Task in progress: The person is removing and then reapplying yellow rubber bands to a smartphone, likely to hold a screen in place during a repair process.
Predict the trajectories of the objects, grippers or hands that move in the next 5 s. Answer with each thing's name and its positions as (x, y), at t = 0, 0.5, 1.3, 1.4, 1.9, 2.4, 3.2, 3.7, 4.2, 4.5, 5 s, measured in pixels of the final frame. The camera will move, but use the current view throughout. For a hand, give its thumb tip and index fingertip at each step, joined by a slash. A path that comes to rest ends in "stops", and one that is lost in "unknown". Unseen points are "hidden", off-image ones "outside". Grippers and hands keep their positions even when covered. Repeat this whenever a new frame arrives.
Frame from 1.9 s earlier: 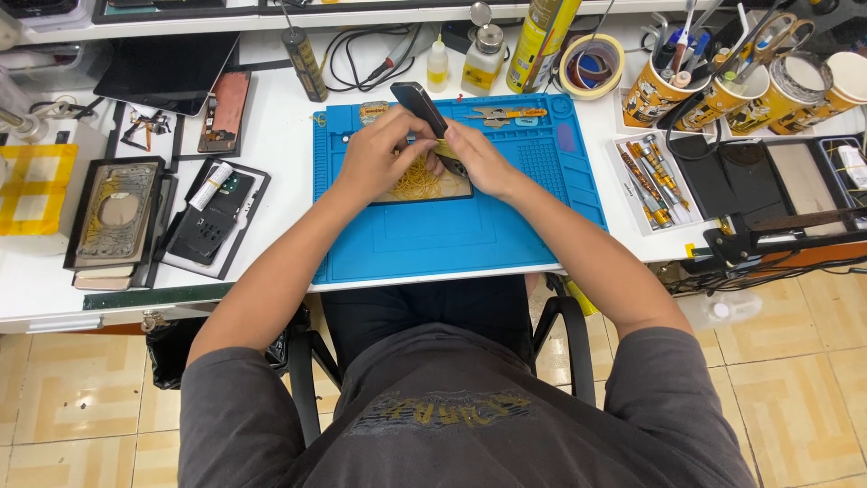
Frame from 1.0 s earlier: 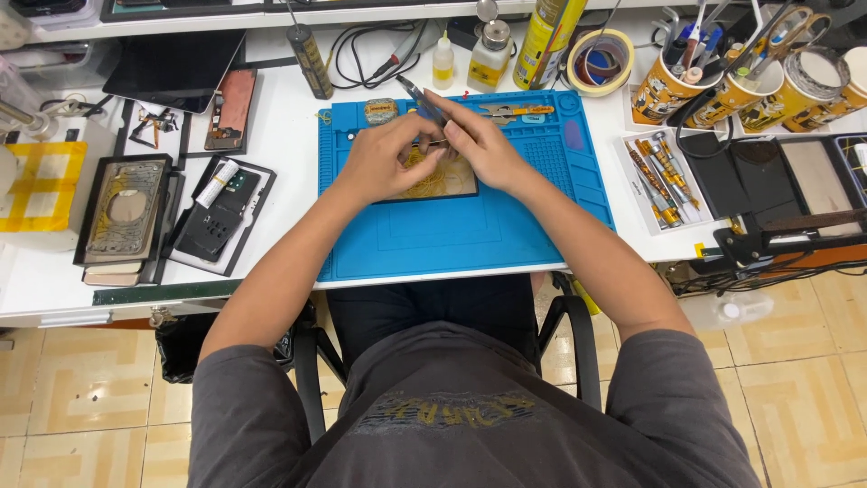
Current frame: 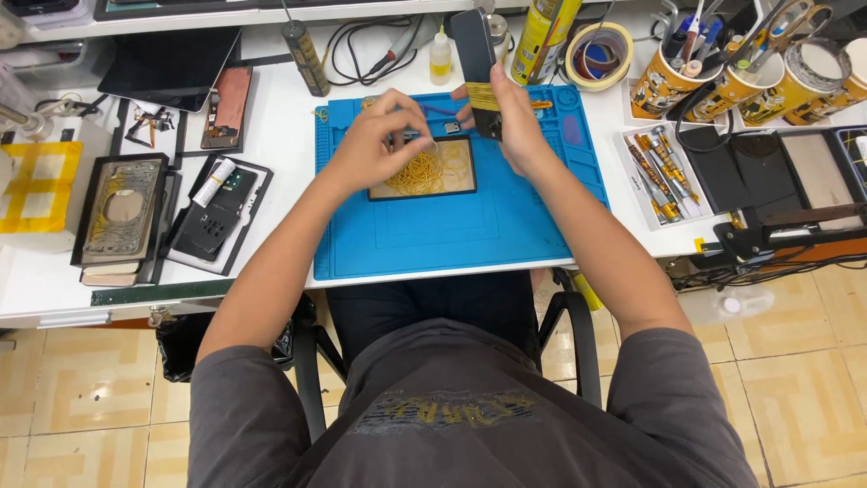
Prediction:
black smartphone: (478, 75) (467, 81) (424, 110) (423, 110) (428, 106) (422, 120) (429, 109) (450, 90) (449, 95) (434, 107) (429, 119)
left hand: (431, 139)/(430, 140) (421, 148)/(420, 146) (430, 135)/(432, 128) (430, 133)/(429, 129) (432, 139)/(429, 129) (369, 90)/(372, 91) (344, 75)/(347, 74) (427, 148)/(426, 147) (424, 143)/(419, 145) (434, 140)/(429, 125) (429, 136)/(431, 131)
right hand: (495, 69)/(455, 95) (481, 74)/(444, 100) (444, 120)/(415, 103) (441, 121)/(415, 104) (448, 110)/(422, 89) (434, 143)/(415, 91) (448, 123)/(426, 110) (463, 89)/(436, 109) (462, 94)/(435, 110) (449, 113)/(423, 101) (446, 121)/(417, 106)

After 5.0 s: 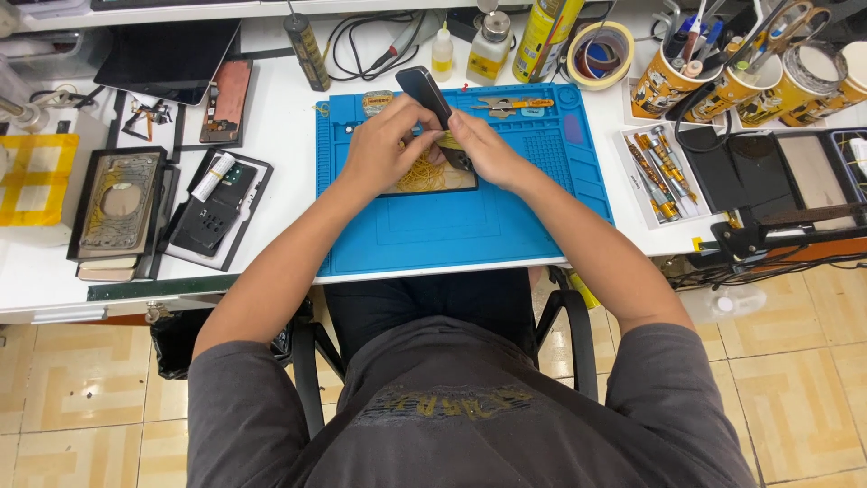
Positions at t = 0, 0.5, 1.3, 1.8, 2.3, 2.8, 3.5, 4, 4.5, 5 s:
black smartphone: (433, 114) (435, 108) (439, 105) (467, 69) (458, 69) (456, 72) (456, 69) (449, 94) (433, 106) (431, 99)
left hand: (434, 131)/(436, 126) (430, 131)/(433, 126) (306, 47)/(313, 54) (430, 132)/(429, 131) (434, 137)/(433, 137) (424, 139)/(416, 136) (423, 144)/(408, 154) (434, 134)/(432, 117) (437, 129)/(436, 127) (432, 131)/(436, 127)
right hand: (451, 117)/(422, 101) (453, 109)/(425, 93) (448, 127)/(434, 81) (479, 78)/(456, 94) (470, 85)/(449, 101) (470, 87)/(447, 92) (471, 86)/(448, 85) (466, 95)/(442, 85) (451, 116)/(423, 98) (454, 114)/(426, 92)

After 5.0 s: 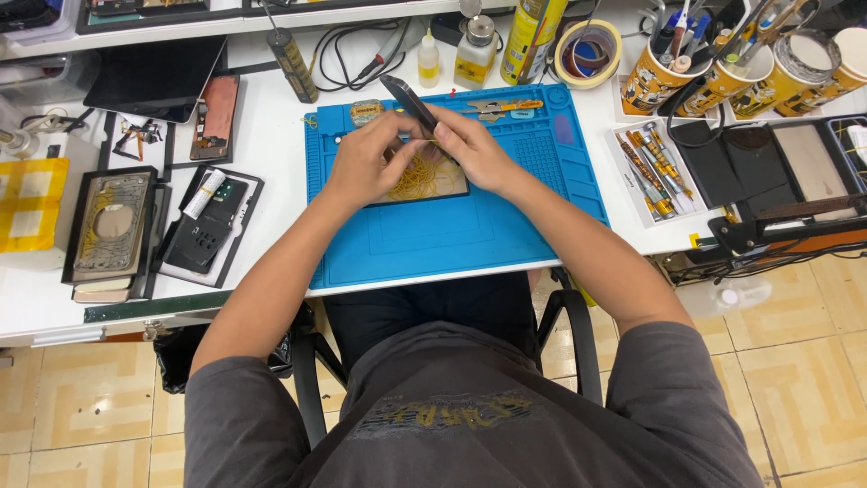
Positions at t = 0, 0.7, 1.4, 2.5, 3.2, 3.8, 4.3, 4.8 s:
black smartphone: (415, 110) (409, 108) (414, 126) (454, 89) (449, 91) (448, 93) (420, 118) (419, 118)
yellow rubber band: hidden hidden hidden (429, 170) (433, 162) (429, 141) hidden hidden
left hand: (417, 141)/(421, 138) (421, 140)/(433, 137) (351, 98)/(361, 95) (435, 160)/(436, 160) (430, 151)/(429, 154) (417, 142)/(405, 145) (424, 137)/(425, 133) (427, 139)/(425, 138)
right hand: (438, 123)/(410, 103) (431, 122)/(410, 109) (424, 144)/(411, 122) (467, 87)/(437, 103) (461, 93)/(434, 104) (461, 93)/(433, 106) (437, 123)/(408, 107) (437, 124)/(407, 107)

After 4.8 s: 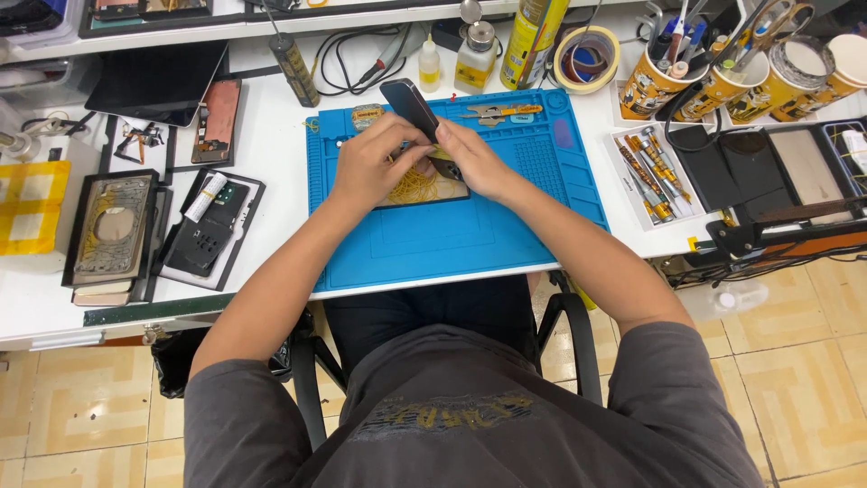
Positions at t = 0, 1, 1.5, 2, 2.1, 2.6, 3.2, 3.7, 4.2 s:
black smartphone: (420, 122) (407, 127) (416, 161) (460, 86) (460, 91) (449, 107) (462, 100) (459, 100) (417, 119)
left hand: (428, 143)/(426, 142) (384, 123)/(387, 122) (293, 66)/(294, 74) (400, 121)/(407, 124) (407, 128)/(407, 128) (402, 118)/(403, 120) (430, 160)/(426, 167) (409, 140)/(401, 146) (429, 146)/(429, 141)
right hand: (438, 128)/(408, 111) (430, 138)/(410, 114) (430, 189)/(403, 144) (476, 93)/(444, 96) (484, 89)/(437, 103) (475, 96)/(424, 108) (483, 80)/(434, 98) (480, 84)/(431, 109) (440, 133)/(411, 103)

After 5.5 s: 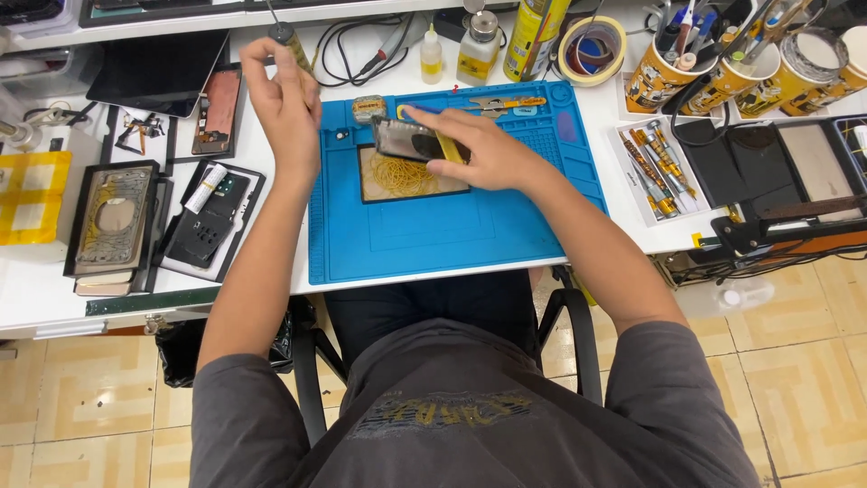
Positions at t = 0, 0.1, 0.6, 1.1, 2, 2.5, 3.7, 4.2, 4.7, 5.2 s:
black smartphone: (417, 142) (425, 113) (463, 79) (433, 104) (420, 112) (426, 125) (473, 73) (462, 80) (462, 79) (428, 111)
left hand: (285, 53)/(291, 60) (324, 63)/(328, 70) (424, 158)/(421, 155) (414, 132)/(413, 114) (424, 140)/(426, 137) (388, 121)/(390, 116) (424, 136)/(423, 141) (425, 151)/(416, 154) (424, 161)/(417, 160) (420, 140)/(419, 120)
right hand: (430, 164)/(409, 108) (438, 136)/(418, 92) (486, 70)/(438, 85) (447, 105)/(436, 80) (446, 118)/(419, 95) (428, 138)/(407, 107) (500, 57)/(448, 76) (488, 67)/(439, 82) (488, 67)/(439, 82) (447, 108)/(418, 99)

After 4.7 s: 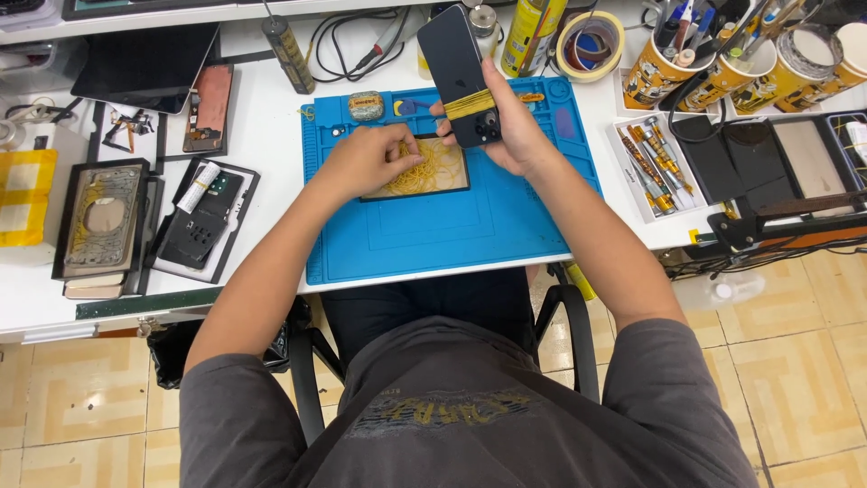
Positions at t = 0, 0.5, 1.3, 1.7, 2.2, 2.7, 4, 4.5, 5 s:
black smartphone: (461, 76) (427, 108) (423, 112) (419, 112) (416, 115) (402, 112) (447, 87) (420, 113) (417, 109)
left hand: (422, 159)/(414, 158) (418, 138)/(417, 117) (423, 137)/(423, 133) (420, 138)/(422, 134) (428, 151)/(429, 144) (372, 106)/(373, 104) (419, 145)/(418, 144) (430, 141)/(430, 137) (428, 145)/(425, 144)
right hand: (487, 63)/(437, 79) (447, 105)/(415, 96) (442, 113)/(412, 96) (444, 112)/(413, 94) (439, 118)/(413, 92) (428, 138)/(402, 103) (463, 83)/(434, 84) (435, 122)/(411, 93) (437, 127)/(415, 85)

